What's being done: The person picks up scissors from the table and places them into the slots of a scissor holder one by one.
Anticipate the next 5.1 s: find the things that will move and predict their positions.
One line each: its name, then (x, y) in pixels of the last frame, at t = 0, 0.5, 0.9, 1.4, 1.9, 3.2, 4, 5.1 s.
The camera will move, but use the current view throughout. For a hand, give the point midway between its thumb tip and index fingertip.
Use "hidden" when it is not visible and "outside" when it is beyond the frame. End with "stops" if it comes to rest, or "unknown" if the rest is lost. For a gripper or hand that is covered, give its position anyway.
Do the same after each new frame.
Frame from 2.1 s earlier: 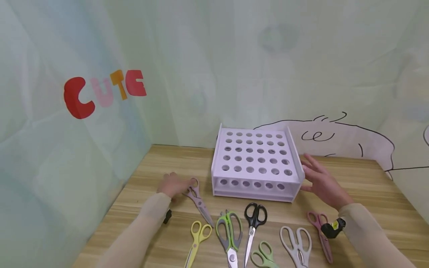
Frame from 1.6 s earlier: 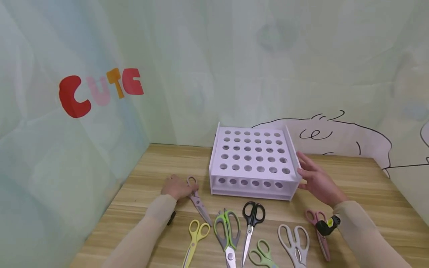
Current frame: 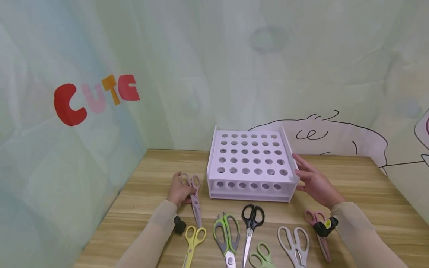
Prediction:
pale mauve scissors: (194, 198) (193, 194) (190, 185) (189, 173) (195, 159) (206, 135) (214, 132) (221, 146)
left hand: (181, 180) (179, 174) (175, 166) (174, 152) (179, 137) (188, 114) (200, 111) (210, 128)

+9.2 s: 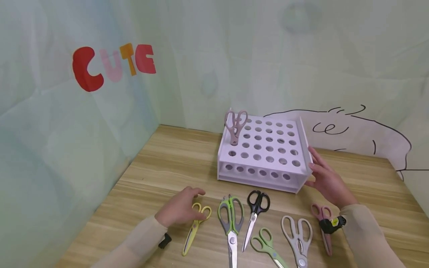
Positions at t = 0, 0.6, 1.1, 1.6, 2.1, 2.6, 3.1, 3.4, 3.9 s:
yellow scissors: (194, 226) (195, 226) (195, 226) (196, 226) (197, 225) (200, 222) (201, 199) (202, 185) (209, 168)
left hand: (199, 204) (195, 211) (194, 212) (195, 212) (198, 210) (201, 208) (199, 185) (198, 172) (202, 156)

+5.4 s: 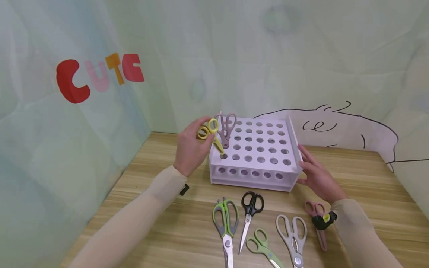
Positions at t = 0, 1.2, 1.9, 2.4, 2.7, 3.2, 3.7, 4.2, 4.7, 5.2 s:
yellow scissors: (214, 138) (221, 147) (223, 152) stops
left hand: (205, 126) (215, 134) (219, 142) (219, 146) (219, 147) (219, 147) (211, 144) (206, 155) (210, 176) (211, 191)

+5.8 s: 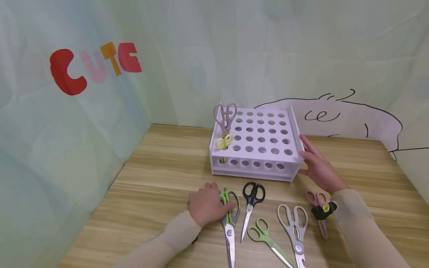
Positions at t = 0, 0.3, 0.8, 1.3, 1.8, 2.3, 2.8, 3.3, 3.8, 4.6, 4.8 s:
green and gray kitchen shears: (229, 224) (229, 224) (229, 223) (227, 222) (224, 221) (224, 220) (226, 214) (226, 210) (228, 207) (227, 191) (228, 186)
left hand: (217, 196) (220, 200) (222, 202) (224, 201) (226, 200) (223, 197) (222, 190) (222, 188) (222, 182) (219, 165) (218, 162)

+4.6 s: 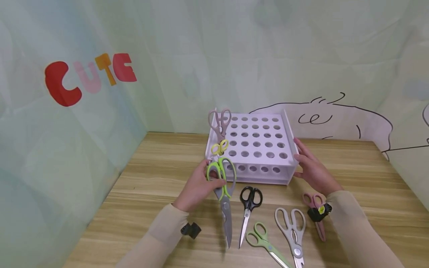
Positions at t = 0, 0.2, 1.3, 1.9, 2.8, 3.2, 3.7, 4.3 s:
green and gray kitchen shears: (224, 196) (225, 191) (224, 163) (224, 148) (227, 128) (229, 122) (233, 117) (240, 119)
left hand: (215, 170) (215, 167) (210, 142) (208, 128) (210, 111) (213, 105) (220, 102) (228, 102)

